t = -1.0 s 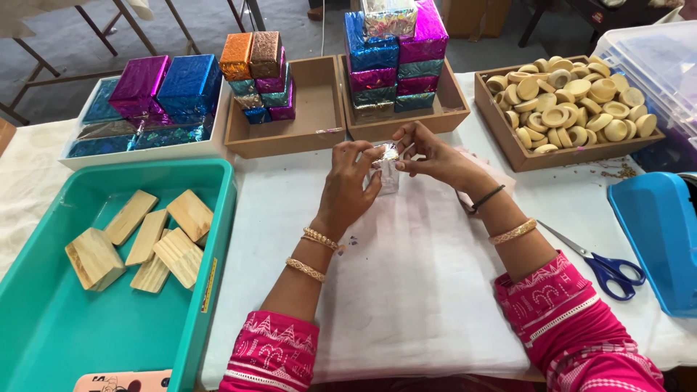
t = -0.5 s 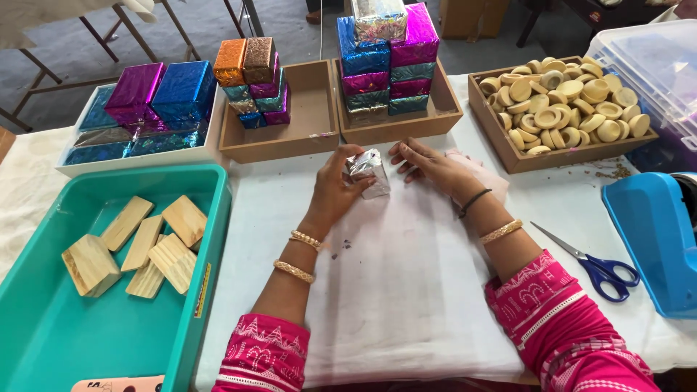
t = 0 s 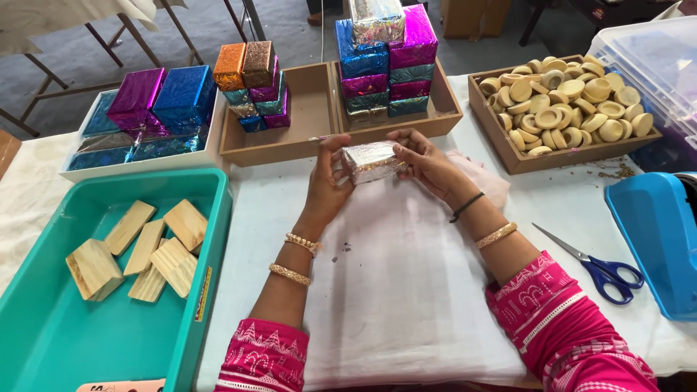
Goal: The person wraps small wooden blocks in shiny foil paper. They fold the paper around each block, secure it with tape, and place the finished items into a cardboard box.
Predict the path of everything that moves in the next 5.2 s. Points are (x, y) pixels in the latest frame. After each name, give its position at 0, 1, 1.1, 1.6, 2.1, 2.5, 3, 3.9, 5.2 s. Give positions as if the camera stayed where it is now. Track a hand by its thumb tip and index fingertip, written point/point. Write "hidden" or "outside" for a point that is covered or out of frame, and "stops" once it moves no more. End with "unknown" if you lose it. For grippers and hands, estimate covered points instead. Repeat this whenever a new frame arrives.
silver foil-wrapped block: (372, 161) (355, 153) (351, 156) (296, 133) (230, 51) (228, 47) (228, 43) (218, 46) (218, 46)
wooden block with swivel lid: (103, 258) (103, 258) (103, 258) (103, 258) (103, 258) (103, 258) (103, 258) (103, 258) (86, 248)
left hand: (365, 177)/(352, 140) (355, 168)/(329, 155) (362, 171)/(343, 158) (306, 147)/(280, 134) (229, 58)/(213, 50) (219, 43)/(220, 52) (243, 54)/(201, 36) (216, 80)/(194, 66) (101, 254)/(58, 239)
right hand: (396, 148)/(388, 140) (379, 159)/(371, 151) (375, 162)/(373, 154) (355, 188)/(355, 188) (351, 205)/(353, 202) (350, 206)/(352, 202) (351, 205)/(353, 201) (348, 205)/(346, 200) (423, 201)/(417, 172)

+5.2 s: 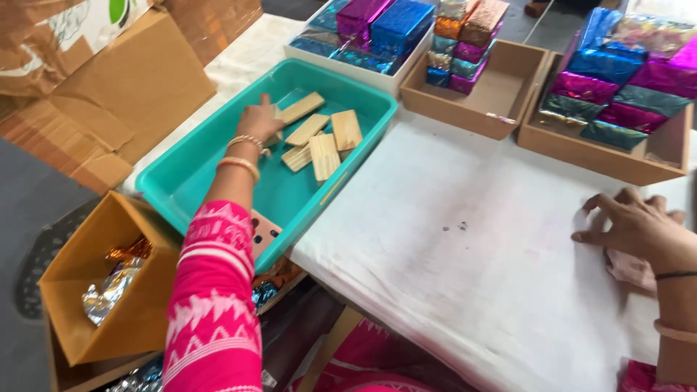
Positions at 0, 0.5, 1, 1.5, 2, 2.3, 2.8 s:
wooden block with swivel lid: (279, 117) (376, 42) (616, 154) (567, 164) (539, 130) (561, 162) (608, 208)
pale pink cloth: (632, 267) (632, 223) (651, 148) (582, 178) (560, 154) (564, 185) (614, 145)
left hand: (284, 126)/(267, 100) (360, 47)/(369, 27) (592, 178)/(612, 152) (564, 178)/(576, 162) (524, 148)/(549, 142) (549, 177)/(562, 159) (601, 223)/(619, 203)
right hand: (576, 240)/(590, 209) (624, 209)/(634, 193) (647, 151)/(656, 126) (589, 168)/(584, 174) (528, 185)/(537, 171) (598, 165)/(581, 172) (668, 145)/(647, 138)

